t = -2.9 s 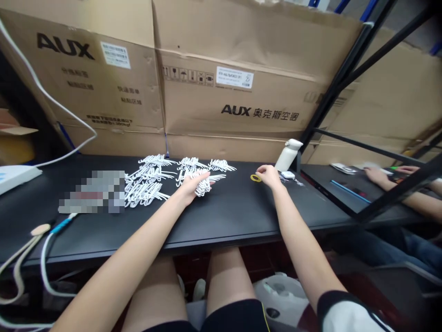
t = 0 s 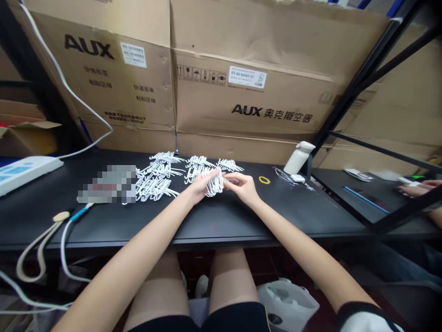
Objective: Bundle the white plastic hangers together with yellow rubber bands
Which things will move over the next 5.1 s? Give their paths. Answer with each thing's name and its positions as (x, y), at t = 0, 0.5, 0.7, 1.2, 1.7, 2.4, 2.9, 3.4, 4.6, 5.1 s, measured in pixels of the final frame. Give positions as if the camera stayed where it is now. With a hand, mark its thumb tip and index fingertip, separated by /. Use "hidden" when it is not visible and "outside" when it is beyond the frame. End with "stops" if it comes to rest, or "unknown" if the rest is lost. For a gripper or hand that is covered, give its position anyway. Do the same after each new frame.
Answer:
bunch of white plastic hangers: (215, 184) (216, 184) (217, 185) (215, 187) (214, 186) (212, 186) (208, 184) (212, 186) (212, 186) (206, 179)
left hand: (221, 171)/(224, 173) (221, 170)/(224, 174) (223, 174)/(224, 172) (224, 177)/(222, 170) (224, 176)/(221, 173) (221, 178)/(218, 170) (217, 175)/(214, 171) (221, 177)/(219, 172) (222, 174)/(218, 173) (209, 165)/(207, 166)
right hand: (224, 183)/(223, 179) (225, 184)/(223, 179) (225, 184)/(223, 179) (223, 187)/(222, 182) (224, 185)/(220, 180) (223, 184)/(221, 176) (233, 174)/(235, 162) (219, 190)/(217, 176) (217, 191)/(229, 184) (220, 192)/(223, 192)

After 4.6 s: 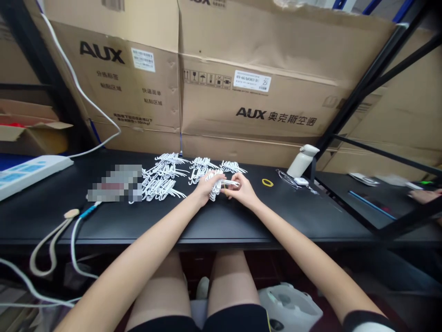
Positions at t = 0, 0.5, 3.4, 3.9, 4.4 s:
bunch of white plastic hangers: (216, 187) (210, 180) (213, 185) stops
left hand: (226, 176)/(222, 175) (213, 166)/(211, 167) (218, 171)/(214, 172) (217, 169)/(214, 171) unknown
right hand: (221, 192)/(233, 186) (224, 193)/(227, 193) (227, 183)/(227, 183) (223, 188)/(219, 188) (221, 194)/(216, 195)

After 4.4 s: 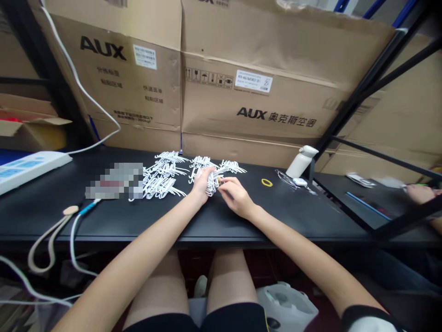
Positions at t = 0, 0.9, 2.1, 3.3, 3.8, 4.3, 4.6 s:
bunch of white plastic hangers: (214, 184) (216, 186) (224, 186) (234, 188) (235, 188) (231, 186) (229, 185)
right hand: (222, 193)/(216, 193) (237, 180)/(234, 178) (242, 173)/(238, 169) (225, 189)/(224, 182) (227, 191)/(228, 187) (245, 173)/(243, 175) (236, 184)/(235, 183)

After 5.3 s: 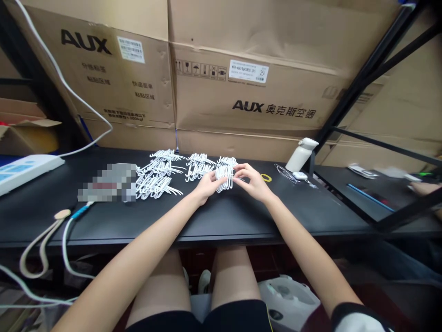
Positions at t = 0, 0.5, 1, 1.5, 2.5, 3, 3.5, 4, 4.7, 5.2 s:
bunch of white plastic hangers: (225, 179) (228, 182) (234, 182) (235, 185) (235, 188) (236, 181) (227, 182) stops
left hand: (232, 180)/(229, 174) (235, 184)/(232, 177) (224, 178)/(227, 177) (228, 184)/(230, 185) (229, 185)/(232, 186) (230, 187)/(226, 183) (228, 175)/(229, 178) stops
right hand: (234, 180)/(234, 181) (233, 175)/(234, 170) (235, 172)/(234, 172) (234, 173)/(232, 175) (232, 176)/(232, 178) (237, 170)/(235, 172) (234, 174)/(233, 171) (231, 178)/(234, 181) stops

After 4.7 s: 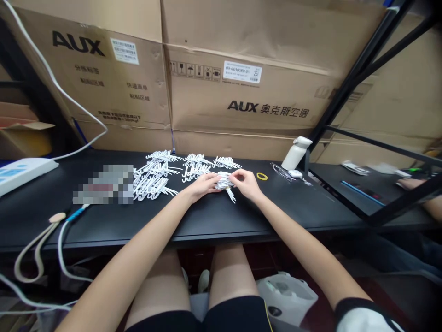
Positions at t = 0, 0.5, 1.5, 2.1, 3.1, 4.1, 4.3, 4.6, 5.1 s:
yellow rubber band: (229, 191) (229, 190) (229, 192) (221, 191) hidden (219, 186) stops
left hand: (224, 177)/(225, 180) (224, 178)/(225, 179) (226, 179)/(225, 179) (221, 172)/(222, 176) (226, 185)/(222, 168) (224, 176)/(220, 173) stops
right hand: (229, 177)/(231, 180) (229, 177)/(230, 180) (231, 174)/(232, 174) (231, 171)/(231, 171) (227, 173)/(226, 174) (225, 183)/(224, 183) stops

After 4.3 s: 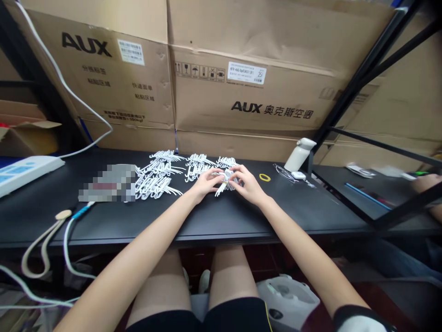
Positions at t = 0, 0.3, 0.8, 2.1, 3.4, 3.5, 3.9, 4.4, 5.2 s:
left hand: (227, 176)/(224, 174) (227, 175)/(224, 174) (226, 175)/(224, 175) (226, 176)/(225, 178) (228, 184)/(223, 174) (227, 181)/(221, 173) (219, 170)/(219, 172) (226, 179)/(219, 176) (225, 174)/(213, 178)
right hand: (230, 182)/(229, 183) (230, 182)/(230, 183) (230, 182)/(230, 183) (229, 180)/(230, 178) (231, 174)/(230, 176) (231, 174)/(231, 175) (230, 178)/(231, 175) (236, 172)/(233, 174) (234, 171)/(234, 180)

